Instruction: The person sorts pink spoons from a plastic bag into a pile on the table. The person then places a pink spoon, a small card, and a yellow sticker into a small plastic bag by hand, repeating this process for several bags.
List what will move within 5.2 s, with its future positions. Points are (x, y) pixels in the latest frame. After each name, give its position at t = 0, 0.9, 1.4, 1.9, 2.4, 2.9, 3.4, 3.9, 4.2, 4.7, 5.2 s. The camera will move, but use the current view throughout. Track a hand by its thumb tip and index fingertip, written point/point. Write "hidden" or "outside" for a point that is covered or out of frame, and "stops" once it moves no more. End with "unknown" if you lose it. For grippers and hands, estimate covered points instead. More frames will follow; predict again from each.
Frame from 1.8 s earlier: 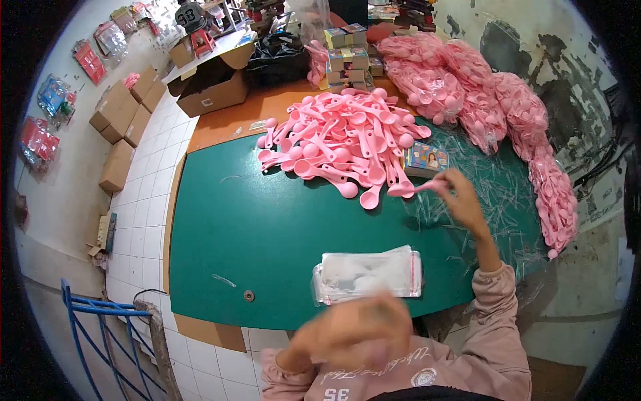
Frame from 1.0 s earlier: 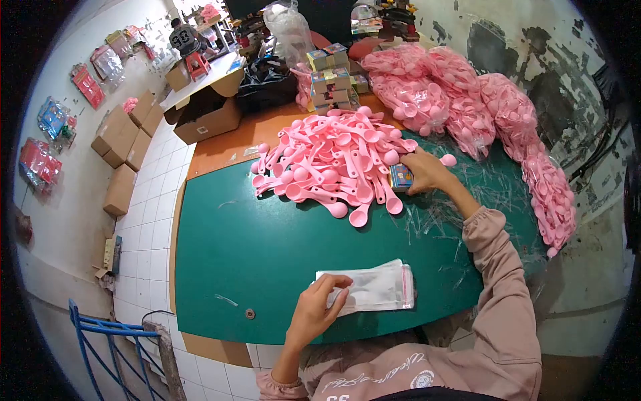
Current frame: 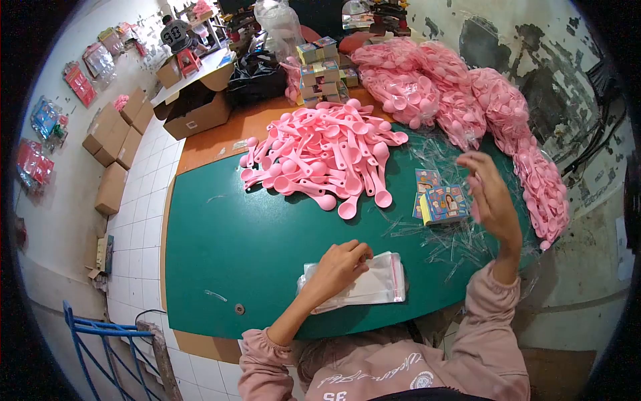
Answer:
pink plastic spoon: (475, 205) (395, 263) (384, 246) (377, 253) (338, 260) (337, 254) (337, 256) (353, 261) (360, 261) (361, 263) (362, 266)
clear plastic bag: (361, 279) (338, 289) (346, 276) (356, 275) (344, 252) (347, 247) (347, 248) (358, 258) (359, 256) (349, 246) (350, 250)
colorful card with yellow back: hidden hidden hidden hidden (443, 199) (387, 214) (395, 206) (361, 254) (358, 253) (347, 238) (348, 242)
left hand: (367, 269)/(366, 257) (358, 275)/(362, 267) (357, 256)/(354, 231) (363, 259)/(368, 261) (348, 226)/(363, 233) (352, 223)/(364, 230) (355, 228)/(363, 235) (363, 246)/(362, 224) (347, 266)/(353, 235) (344, 290)/(327, 263) (347, 292)/(331, 261)
right hand: (460, 192)/(460, 162) (411, 246)/(410, 243) (413, 231)/(408, 227) (395, 231)/(400, 225) (461, 192)/(469, 185) (414, 202)/(418, 196) (416, 204)/(421, 196) (372, 248)/(374, 235) (385, 252)/(381, 244) (364, 289)/(357, 267) (357, 303)/(358, 292)

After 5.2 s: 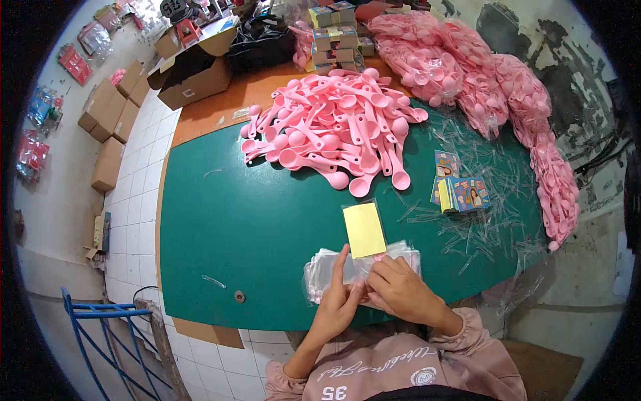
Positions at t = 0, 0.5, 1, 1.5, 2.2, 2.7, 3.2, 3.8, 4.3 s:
pink plastic spoon: (378, 256) (378, 258) (384, 261) (379, 266) (380, 269) hidden hidden hidden hidden
pink plastic spoon: (398, 167) (398, 167) (398, 167) (398, 167) (398, 167) (398, 167) (428, 182) (410, 258) (418, 246)
clear plastic bag: (366, 238) (367, 237) (368, 243) (365, 244) (364, 246) (198, 189) (182, 180) stops
clear plastic bag: hidden hidden hidden hidden hidden (380, 276) (375, 274) (357, 280) (357, 288)
colorful card with yellow back: (365, 230) (365, 229) (366, 235) (364, 239) (363, 242) (194, 186) (178, 179) stops
left hand: (359, 284)/(343, 248) (365, 283)/(372, 266) (359, 284)/(372, 277) (360, 281)/(357, 275) (359, 271)/(353, 257) (360, 257)/(358, 237) (376, 258)/(374, 249) (374, 255)/(370, 248) (372, 263)/(370, 245)
right hand: (370, 296)/(371, 285) (492, 234)/(495, 229) (389, 281)/(392, 266) (387, 274)/(387, 266) (388, 265)/(385, 249) (423, 187)/(424, 180) (421, 181)/(420, 165) (415, 252)/(418, 245) (444, 236)/(442, 228)

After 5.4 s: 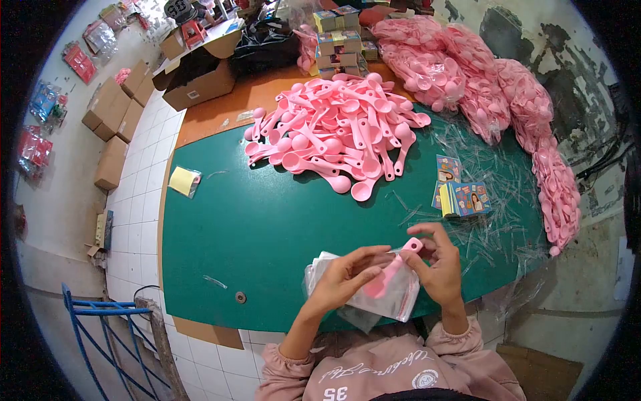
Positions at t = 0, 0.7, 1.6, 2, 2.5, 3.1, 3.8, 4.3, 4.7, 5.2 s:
pink plastic spoon: (393, 269) hidden hidden (376, 299) (385, 285) (381, 267) (382, 272) (378, 274) (380, 270) (378, 275)
clear plastic bag: (374, 293) (340, 283) (384, 274) (382, 291) (388, 278) (365, 248) (365, 252) (364, 252) (365, 251) (360, 252)
colorful card with yellow back: (470, 197) (471, 197) (402, 267) (385, 282) (383, 272) (362, 241) (364, 245) (362, 245) (363, 244) (358, 247)
left hand: (377, 268)/(383, 253) (337, 269)/(361, 273) (381, 264)/(386, 254) (376, 291)/(374, 242) (359, 289)/(355, 254) (360, 301)/(335, 268) (367, 294)/(353, 261) (362, 292)/(374, 285) (353, 298)/(359, 288) (357, 291)/(353, 286)
right hand: (406, 249)/(410, 236) (486, 194)/(494, 187) (421, 264)/(417, 249) (405, 280)/(405, 269) (401, 275)/(407, 267) (381, 317)/(376, 300) (379, 315)/(381, 305) (526, 205)/(526, 194) (385, 286)/(388, 273) (382, 279)/(386, 276)

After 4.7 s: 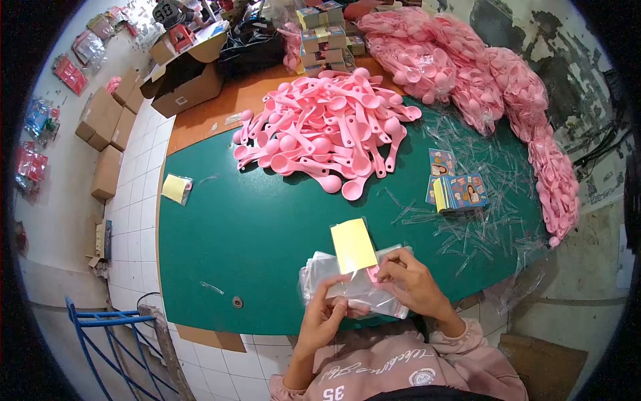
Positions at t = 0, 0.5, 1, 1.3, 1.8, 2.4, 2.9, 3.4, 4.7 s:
pink plastic spoon: (373, 272) (372, 278) (370, 279) (303, 248) (208, 200) stops
pink plastic spoon: hidden (357, 153) (357, 153) (357, 153) (370, 157) (411, 248) (418, 245) (408, 253) (388, 267)
clear plastic bag: (356, 253) (353, 255) (351, 253) (280, 231) (197, 193) stops
colorful card with yellow back: (354, 246) (350, 251) (348, 250) (276, 224) (194, 189) stops
left hand: (347, 300)/(353, 289) (351, 293)/(347, 287) (348, 289)/(343, 275) (291, 264)/(283, 244) (376, 266)/(377, 251) (371, 269)/(364, 258) (369, 272)/(365, 245) (368, 269)/(364, 248) (372, 271)/(384, 270)
right hand: (380, 286)/(382, 273) (377, 279)/(380, 276) (374, 274)/(374, 260) (377, 232)/(376, 217) (366, 165)/(366, 150) (435, 233)/(436, 216) (441, 233)/(457, 218) (430, 246)/(450, 230) (407, 255)/(415, 240)

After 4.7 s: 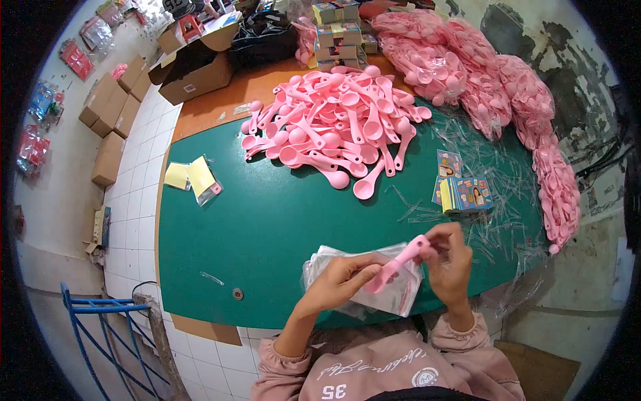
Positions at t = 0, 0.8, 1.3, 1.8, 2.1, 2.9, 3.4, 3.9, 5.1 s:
pink plastic spoon: (397, 264) (351, 283) (361, 290) (364, 301) (361, 306) (379, 301) (376, 292) (379, 229) (378, 276)
clear plastic bag: (372, 284) (364, 265) (369, 280) (374, 292) (372, 295) (386, 291) (383, 283) (383, 235) (362, 254)
colorful card with yellow back: (472, 192) (473, 202) (407, 258) (416, 275) (411, 280) (389, 288) (383, 278) (378, 224) (360, 247)
left hand: (378, 268)/(390, 267) (361, 252)/(376, 251) (370, 263)/(378, 263) (381, 271)/(392, 274) (381, 274)/(394, 276) (386, 282)/(379, 238) (358, 301)/(364, 247) (359, 280)/(343, 249) (355, 299)/(356, 277)
right hand: (416, 252)/(423, 238) (484, 193)/(489, 183) (426, 255)/(427, 238) (441, 267)/(433, 256) (443, 271)/(431, 262) (395, 285)/(389, 271) (408, 272)/(404, 261) (398, 256)/(398, 238) (413, 315)/(417, 303)

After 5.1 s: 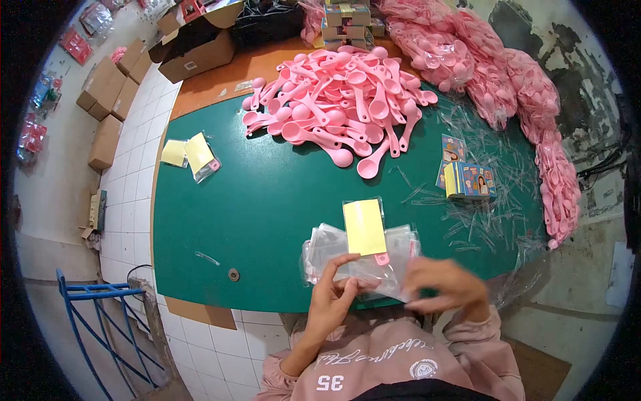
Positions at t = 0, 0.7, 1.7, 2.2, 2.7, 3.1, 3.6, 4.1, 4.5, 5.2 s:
pink plastic spoon: (381, 258) (386, 258) (391, 268) (229, 182) stops
pink plastic spoon: (377, 156) (377, 156) (377, 156) (378, 159) (424, 174) (417, 229) (403, 224) (391, 238) (347, 256) (348, 261)
clear plastic bag: (366, 235) (369, 238) (372, 241) (211, 175) stops
clear plastic bag: hidden hidden hidden (382, 260) (362, 270) (355, 265) (357, 264) (370, 265) (356, 242) (356, 244)
colorful card with yellow back: (365, 227) (367, 230) (371, 237) (209, 173) stops
colorful card with yellow back: hidden hidden hidden hidden hidden hidden hidden (479, 179) (479, 179) (405, 215)
left hand: (357, 281)/(358, 258) (347, 288)/(356, 274) (361, 275)/(358, 256) (371, 248)/(374, 224) (375, 240)/(378, 229) (374, 235)/(367, 225) (375, 239)/(376, 218) (376, 240)/(388, 240) (353, 210)/(368, 201) (364, 221)/(374, 224)
right hand: (418, 299)/(422, 287) (393, 272)/(394, 263) (394, 262)/(397, 247) (387, 162)/(377, 151) (424, 188)/(417, 164) (437, 213)/(434, 199) (423, 213)/(426, 197) (408, 225)/(415, 209) (485, 173)/(486, 167) (434, 202)/(432, 197)

